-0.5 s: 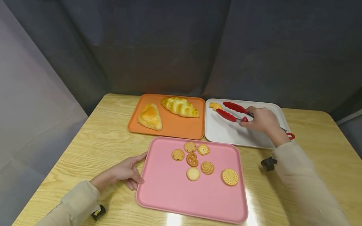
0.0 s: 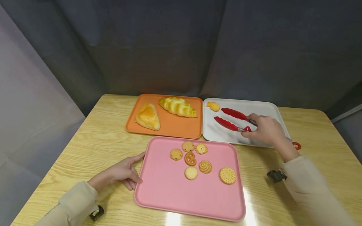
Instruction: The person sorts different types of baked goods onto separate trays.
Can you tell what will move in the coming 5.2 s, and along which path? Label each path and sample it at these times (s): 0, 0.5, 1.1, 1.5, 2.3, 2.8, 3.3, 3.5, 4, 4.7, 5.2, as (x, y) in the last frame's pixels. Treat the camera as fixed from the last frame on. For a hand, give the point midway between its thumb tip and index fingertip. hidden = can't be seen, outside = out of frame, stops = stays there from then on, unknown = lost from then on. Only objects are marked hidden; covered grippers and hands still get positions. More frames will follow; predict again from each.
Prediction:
red kitchen tongs: (249, 126) (250, 136) (255, 151) (258, 161) (266, 184) (275, 187) (276, 183) (275, 181) (275, 180) (274, 167) (269, 154)
round dotted sandwich cracker: (227, 175) (227, 175) (227, 175) (227, 175) (227, 175) (227, 175) (227, 175) (228, 174) (228, 173) (229, 157) (227, 145)
right hand: (248, 127) (248, 136) (250, 150) (252, 160) (257, 183) (265, 186) (265, 186) (264, 185) (265, 182) (266, 168) (262, 155)

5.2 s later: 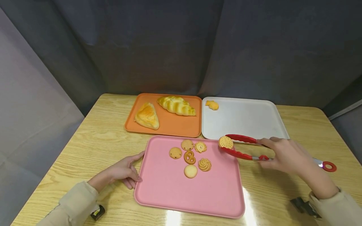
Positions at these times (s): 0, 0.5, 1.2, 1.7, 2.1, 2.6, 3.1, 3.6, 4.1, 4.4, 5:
red kitchen tongs: (267, 151) (261, 141) (252, 129) (246, 124) (244, 123) (246, 126) (251, 137) (255, 145) (253, 156) (253, 161) (255, 173)
round dotted sandwich cracker: (226, 143) (223, 133) (220, 121) (217, 116) stops
left hand: (151, 163) (151, 163) (151, 163) (152, 160) (152, 153) stops
right hand: (261, 153) (256, 143) (250, 130) (243, 125) (241, 125) (244, 126) (248, 137) (251, 145) (250, 154) (247, 158) (248, 173)

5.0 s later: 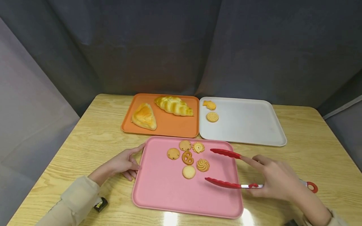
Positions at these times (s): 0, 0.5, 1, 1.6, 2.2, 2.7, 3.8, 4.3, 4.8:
red kitchen tongs: (253, 173) (248, 174) (243, 172) (241, 171) (248, 166) (249, 157) (242, 137) (243, 137) (247, 145)
swirl butter cookie: (203, 165) (203, 165) (203, 165) (203, 164) (208, 158) (210, 147) (210, 129) stops
right hand: (246, 172) (241, 174) (236, 173) (235, 172) (239, 166) (243, 157) (237, 138) (239, 138) (240, 145)

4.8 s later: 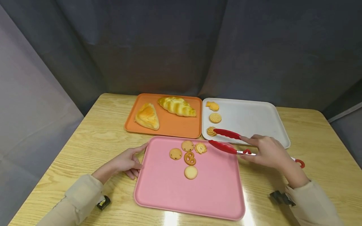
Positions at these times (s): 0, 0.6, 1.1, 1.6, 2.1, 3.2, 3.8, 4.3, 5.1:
red kitchen tongs: (249, 146) (245, 155) (239, 157) (237, 156) (237, 156) (252, 148) (258, 135) (258, 125) (253, 116)
scalloped lion-face cookie: (201, 148) (201, 148) (201, 148) (201, 148) (200, 147) (215, 135) (225, 119) (229, 108) (229, 103)
right hand: (243, 147) (238, 156) (233, 157) (230, 157) (231, 156) (246, 148) (253, 133) (255, 123) (251, 115)

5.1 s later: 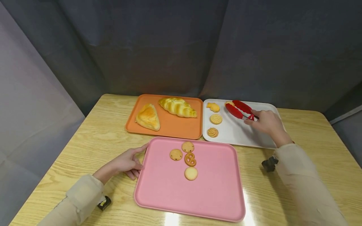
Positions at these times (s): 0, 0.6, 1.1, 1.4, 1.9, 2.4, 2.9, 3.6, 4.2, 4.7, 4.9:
red kitchen tongs: (253, 117) (250, 120) (253, 125) (255, 130) (257, 137) (258, 146) (256, 154) (248, 169) (242, 179) (234, 181) (231, 181)
right hand: (252, 116) (249, 118) (252, 123) (252, 128) (255, 135) (254, 144) (250, 153) (240, 168) (234, 179) (227, 182) (224, 181)

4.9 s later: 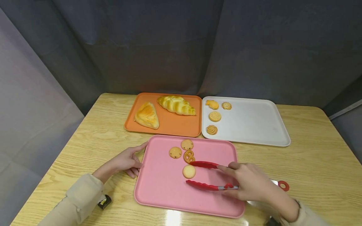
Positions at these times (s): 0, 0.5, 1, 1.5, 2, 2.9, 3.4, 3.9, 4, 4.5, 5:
red kitchen tongs: (230, 178) (224, 178) (225, 177) (230, 174) (235, 168) (246, 156) (252, 149) (257, 138) (258, 137) (257, 129) (255, 126)
plain pale round cookie: (189, 171) (188, 173) (187, 173) (192, 169) (198, 160) (210, 145) (216, 136) (225, 125) (226, 123) (229, 117) (230, 115)
right hand: (223, 179) (218, 179) (219, 178) (223, 176) (229, 169) (240, 156) (245, 148) (253, 137) (254, 136) (254, 129) (253, 126)

